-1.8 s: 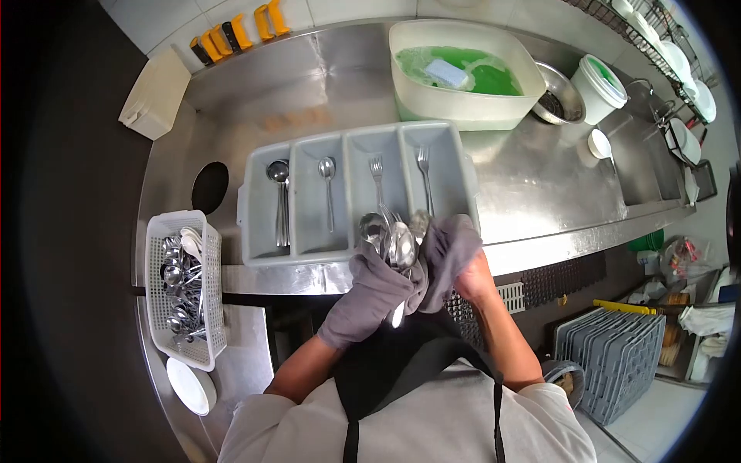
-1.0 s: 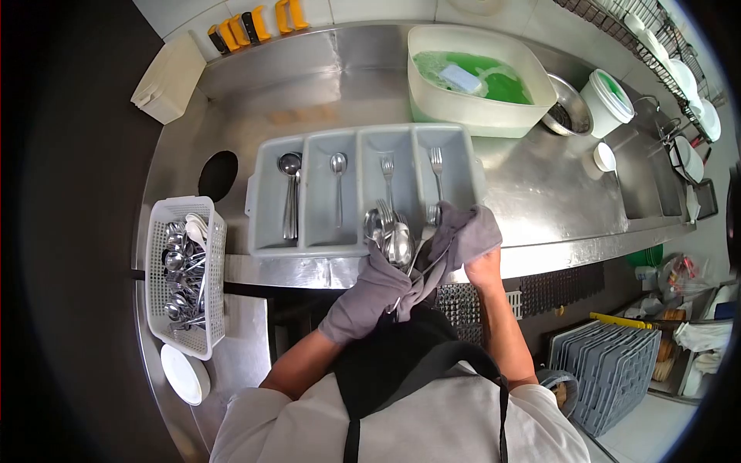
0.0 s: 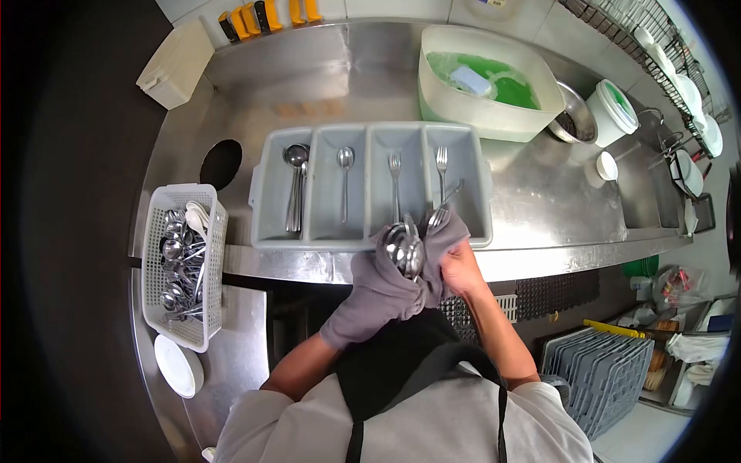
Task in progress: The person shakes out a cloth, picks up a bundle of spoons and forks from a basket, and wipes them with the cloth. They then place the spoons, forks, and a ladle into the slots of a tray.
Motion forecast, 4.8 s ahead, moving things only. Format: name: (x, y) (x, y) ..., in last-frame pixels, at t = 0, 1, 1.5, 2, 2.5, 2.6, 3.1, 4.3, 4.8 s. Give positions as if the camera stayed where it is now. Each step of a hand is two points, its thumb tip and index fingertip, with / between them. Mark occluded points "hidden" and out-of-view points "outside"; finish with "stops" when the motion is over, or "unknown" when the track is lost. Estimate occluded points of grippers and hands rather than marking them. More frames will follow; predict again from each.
grey cloth: (399, 284) (377, 292) (374, 297) (323, 297) (328, 298) (333, 301) (351, 299) (345, 288) (343, 290)
small bundle of spoons and forks: (404, 249) (363, 256) (375, 255) (284, 254) (336, 247) (340, 250) (366, 250) (336, 237) (329, 243)
small steel spoon: (438, 218) (443, 178) stops
left hand: (418, 297)/(418, 276) (380, 290)/(368, 268) (383, 290)/(376, 271) (316, 286)/(313, 281) (354, 275)/(341, 270) (363, 283)/(348, 276) (348, 279)/(342, 288) (362, 276)/(361, 283) (351, 284)/(356, 286)
right hand: (437, 238)/(433, 225) (416, 237)/(401, 228) (426, 221)/(420, 223) (343, 238)/(336, 238) (347, 267)/(357, 259) (359, 258)/(367, 249) (398, 223)/(395, 220) (379, 246)/(374, 240) (367, 248)/(368, 255)

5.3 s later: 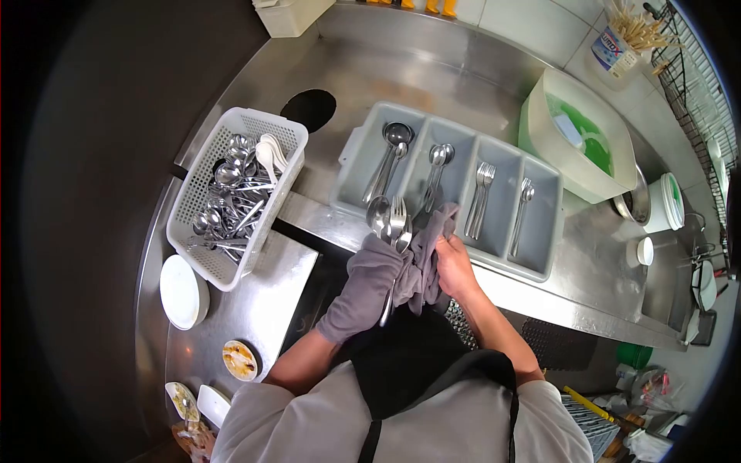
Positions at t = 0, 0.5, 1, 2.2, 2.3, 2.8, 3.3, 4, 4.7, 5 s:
grey cloth: (388, 278) (406, 282) (428, 281) (461, 269) (451, 270) (420, 281) (397, 278) (429, 280) (424, 284) (392, 274)
small bundle of spoons and forks: (390, 225) (425, 237) (452, 230) (453, 222) (472, 233) (440, 235) (399, 223) (457, 234) hidden hidden
left hand: (398, 261)/(402, 255) (427, 275)/(421, 283) (440, 270)/(447, 271) (451, 265)/(445, 270) (472, 277)/(460, 284) (429, 269)/(420, 269) (399, 257)/(405, 264) (455, 278)/(448, 272) (442, 275)/(441, 272) (417, 257)/(428, 260)
right hand: (434, 229)/(421, 234) (457, 224)/(449, 230) (488, 227)/(465, 235) (506, 250)/(509, 238) (490, 248)/(493, 239) (468, 239)/(460, 241) (421, 251)/(419, 239) (468, 247)/(459, 244) (467, 239)/(461, 239) (438, 222)/(430, 222)

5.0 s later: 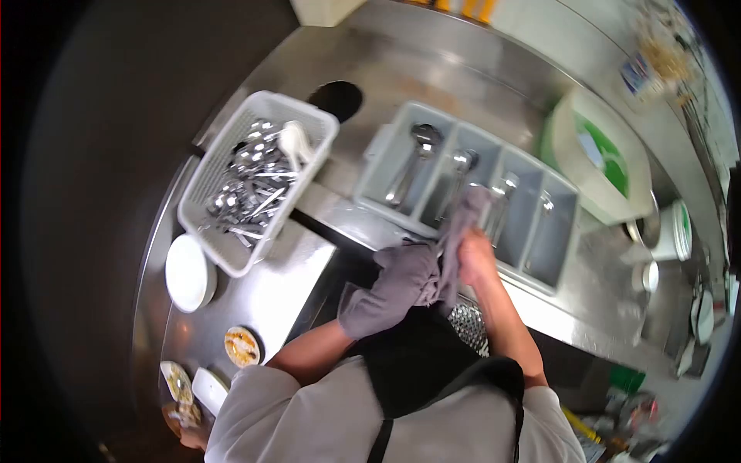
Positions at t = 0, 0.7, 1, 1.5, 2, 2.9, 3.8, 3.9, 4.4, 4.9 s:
grey cloth: (411, 275) (256, 277) (255, 285) (254, 278) (253, 288) (251, 288) (268, 294) (267, 287) (267, 285) (257, 292)
large bundle of spoons, forks and a ladle: hidden hidden hidden hidden (235, 163) (239, 131) (287, 124) (292, 139) (267, 182) (248, 129)
left hand: (440, 262)/(450, 265) (256, 242)/(278, 243) (265, 254)/(274, 260) (256, 244)/(272, 260) (250, 245)/(273, 274) (244, 251)/(273, 276) (260, 266)/(279, 263) (260, 248)/(279, 249) (249, 237)/(265, 225) (248, 261)/(263, 263)
right hand: (461, 228)/(452, 227) (249, 198)/(270, 179) (243, 204)/(267, 164) (249, 203)/(252, 173) (241, 185)/(247, 158) (225, 146)/(227, 139) (254, 136)/(270, 125) (261, 160)/(276, 144) (253, 208)/(251, 191) (232, 147)/(233, 127)

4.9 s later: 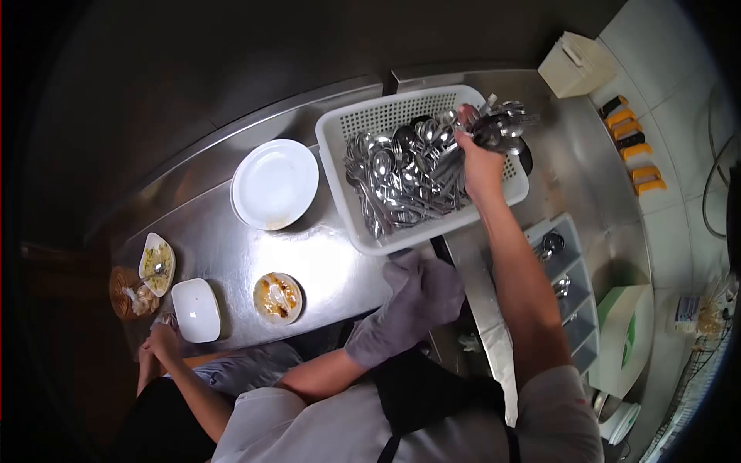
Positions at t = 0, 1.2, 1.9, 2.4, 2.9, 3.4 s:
grey cloth: (411, 303) (458, 379) (504, 401) (508, 417) (507, 427) (508, 430)
large bundle of spoons, forks and a ladle: (484, 137) (521, 362) (538, 418) (530, 433) (535, 425) (539, 429)
left hand: (428, 271)/(438, 282) (490, 391)/(497, 381) (504, 432)/(524, 427) (503, 441)/(508, 437) (515, 445)/(515, 442) (518, 449)/(536, 433)
right hand: (456, 135)/(468, 118) (500, 388)/(509, 359) (553, 438)/(559, 412) (567, 452)/(570, 438) (563, 450)/(577, 424) (545, 430)/(564, 423)

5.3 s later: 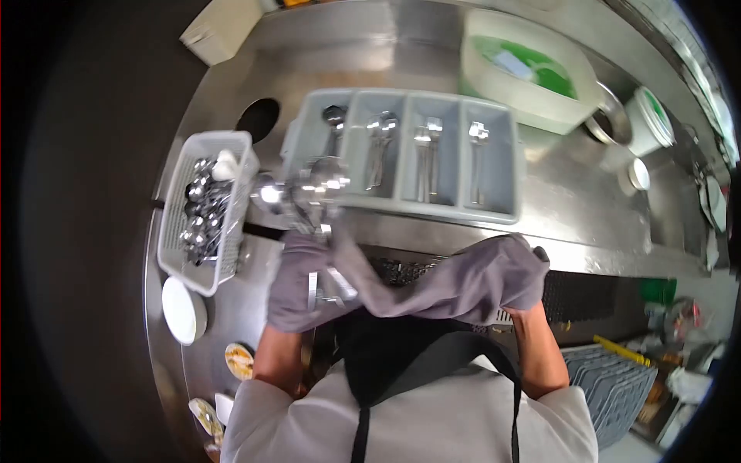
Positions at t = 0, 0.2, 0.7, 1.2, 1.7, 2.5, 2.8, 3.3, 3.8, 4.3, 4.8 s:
grey cloth: (411, 289) (395, 266) (352, 279) (328, 268) (351, 254) (355, 257) (341, 256) (330, 265) (343, 260) (351, 266) (349, 272)
large bundle of spoons, forks and a ladle: (313, 208) (365, 233) (359, 244) (335, 229) (351, 211) (356, 216) (329, 215) (333, 224) (339, 223) (348, 223) (356, 223)
steel tablespoon: hidden hidden hidden hidden (371, 194) (415, 179) (380, 165) hidden hidden hidden hidden
left hand: (332, 266)/(327, 262) (374, 277)/(376, 272) (370, 281)/(353, 252) (345, 269)/(338, 263) (361, 254)/(371, 249) (373, 263)/(379, 262) (349, 254)/(352, 255) (345, 266)/(351, 259) (355, 269)/(362, 265) (366, 263)/(368, 266) (367, 267)/(373, 270)
right hand: (500, 269)/(492, 241) (450, 242)/(439, 229) (411, 220)/(413, 217) (383, 219)/(389, 215) (395, 205)/(389, 207) (382, 221)/(380, 216) (362, 227)/(360, 217) (357, 221)/(355, 215) (376, 204)/(377, 191) (381, 226)/(384, 214) (375, 250)/(376, 252)

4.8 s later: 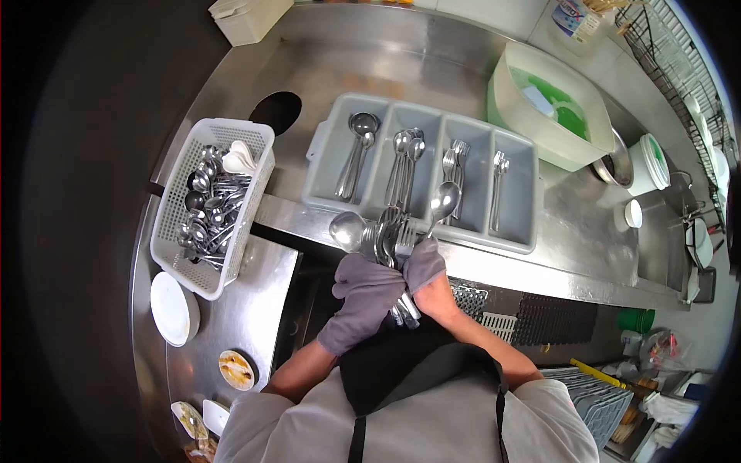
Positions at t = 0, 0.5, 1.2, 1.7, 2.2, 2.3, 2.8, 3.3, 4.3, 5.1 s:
grey cloth: (376, 289) (413, 287) (430, 291) (442, 295) (418, 295) (415, 295) (399, 296) (354, 295) (444, 259) (480, 280)
large bundle of spoons, forks and a ladle: (386, 240) (396, 251) (423, 250) (443, 246) (417, 246) (413, 245) (395, 243) (342, 241) (358, 209) (454, 230)
steel spoon: (442, 205) (504, 193) (504, 225) (518, 192) hidden hidden hidden hidden hidden hidden
left hand: (393, 285)/(398, 288) (412, 285)/(404, 273) (427, 294)/(419, 286) (451, 307)/(456, 284) (422, 309)/(430, 278) (431, 301)/(434, 271) (417, 304)/(421, 278) (381, 285)/(382, 264) (402, 279)/(390, 265) (454, 284)/(452, 279)
right hand: (407, 270)/(407, 271) (467, 259)/(466, 248) (507, 245)/(489, 245) (472, 304)/(467, 287) (510, 189)/(511, 191) (506, 188)/(508, 191) (498, 188)/(503, 193) (489, 157)/(493, 162) (557, 234)/(534, 216) (544, 272)/(531, 255)

